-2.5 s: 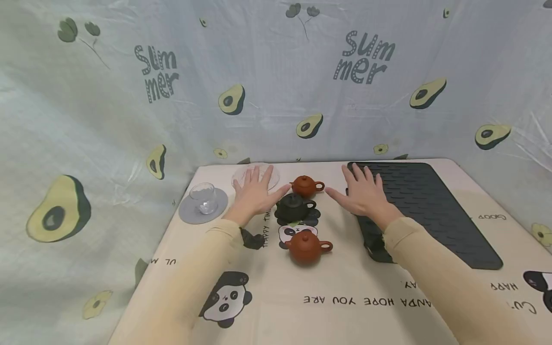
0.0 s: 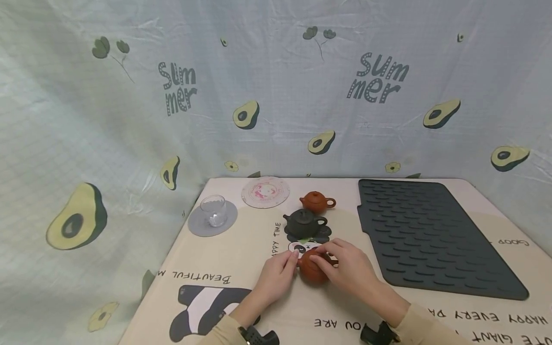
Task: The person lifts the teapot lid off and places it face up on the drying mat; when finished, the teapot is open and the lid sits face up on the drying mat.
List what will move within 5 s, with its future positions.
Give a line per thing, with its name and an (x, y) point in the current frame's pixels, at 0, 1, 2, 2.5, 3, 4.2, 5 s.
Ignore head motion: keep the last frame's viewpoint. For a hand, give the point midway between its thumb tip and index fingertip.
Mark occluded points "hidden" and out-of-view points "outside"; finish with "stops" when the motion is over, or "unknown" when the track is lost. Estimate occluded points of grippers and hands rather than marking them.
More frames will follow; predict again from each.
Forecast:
red-brown clay teapot lid: (315, 258) (327, 246) (347, 233) (352, 231) (366, 225) (385, 219) (407, 221)
right hand: (311, 256) (326, 239) (346, 225) (349, 225) (365, 218) (381, 217) (394, 216)

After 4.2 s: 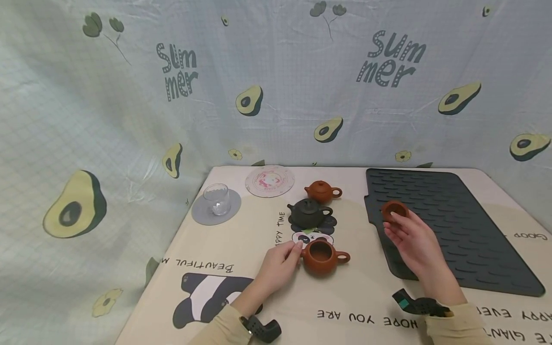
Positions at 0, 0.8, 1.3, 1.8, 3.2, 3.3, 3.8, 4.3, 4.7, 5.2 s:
red-brown clay teapot lid: (394, 212) (417, 214) (417, 213) (422, 207) (449, 209) (449, 210) (459, 212) (466, 215) (471, 218) (474, 215)
right hand: (390, 210) (404, 209) (412, 209) (415, 205) (448, 209) (449, 209) (461, 212) (468, 216) (474, 219) (479, 217)

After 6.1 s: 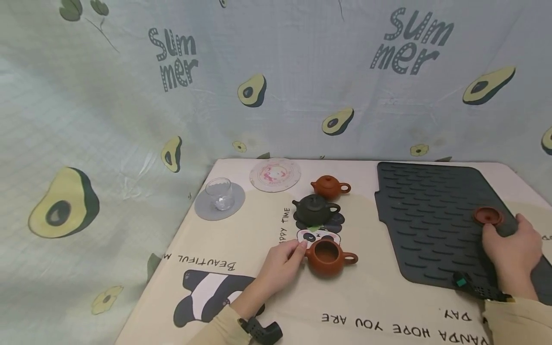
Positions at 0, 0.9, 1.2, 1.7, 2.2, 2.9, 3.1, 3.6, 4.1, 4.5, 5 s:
left hand: (302, 251) (298, 252) (297, 252) (296, 240) (284, 217) (289, 202) stops
right hand: (508, 222) (453, 213) (431, 215) (403, 212) (361, 208) (314, 200) (314, 202) (310, 208) stops

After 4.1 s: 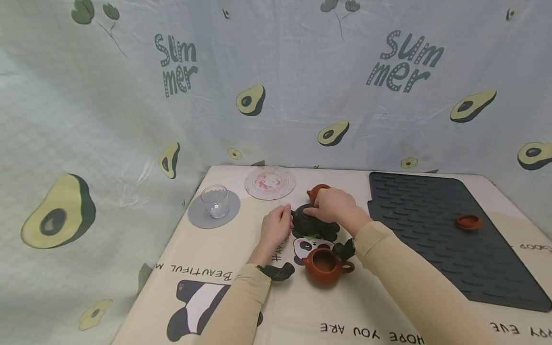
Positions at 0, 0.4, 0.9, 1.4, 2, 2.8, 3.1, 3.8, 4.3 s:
dark green clay teapot lid: (307, 212) (307, 212) (307, 212) (307, 212) (306, 213) (309, 211) (310, 208) (315, 208) (317, 206)
right hand: (310, 218) (310, 215) (309, 216) (307, 214) (306, 212) (306, 211) (307, 207) (314, 206) (316, 203)

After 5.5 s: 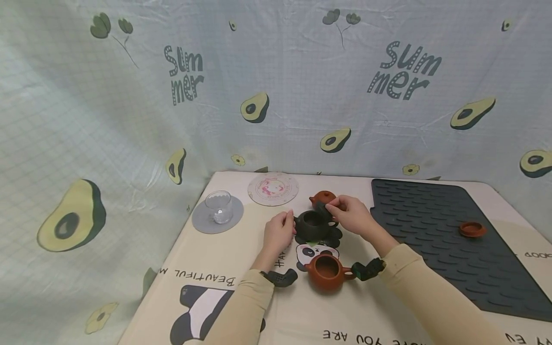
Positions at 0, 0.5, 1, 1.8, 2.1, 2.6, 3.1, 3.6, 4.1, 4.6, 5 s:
dark green clay teapot lid: (323, 210) (326, 208) (330, 206) (335, 204) (340, 202) (344, 203) (350, 204) (356, 203) (363, 207) (368, 211) (377, 209)
right hand: (324, 208) (327, 206) (331, 203) (336, 199) (338, 195) (342, 196) (347, 196) (355, 194) (362, 193) (369, 200) (379, 201)

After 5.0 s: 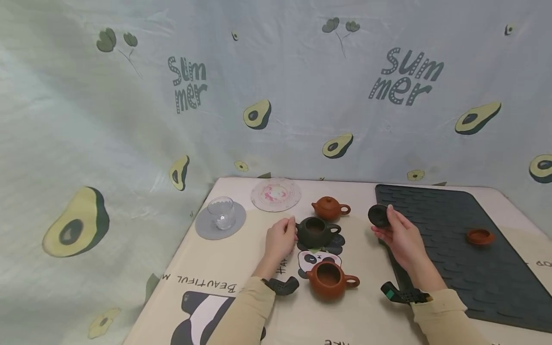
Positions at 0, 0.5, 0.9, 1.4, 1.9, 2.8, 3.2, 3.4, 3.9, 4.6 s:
dark green clay teapot lid: (379, 216) (388, 214) (398, 214) (408, 217) (417, 217) (437, 221) (443, 224) (445, 224) (450, 227) (449, 232)
right hand: (381, 208) (390, 205) (392, 208) (395, 212) (403, 214) (428, 215) (436, 217) (443, 219) (449, 223) (448, 231)

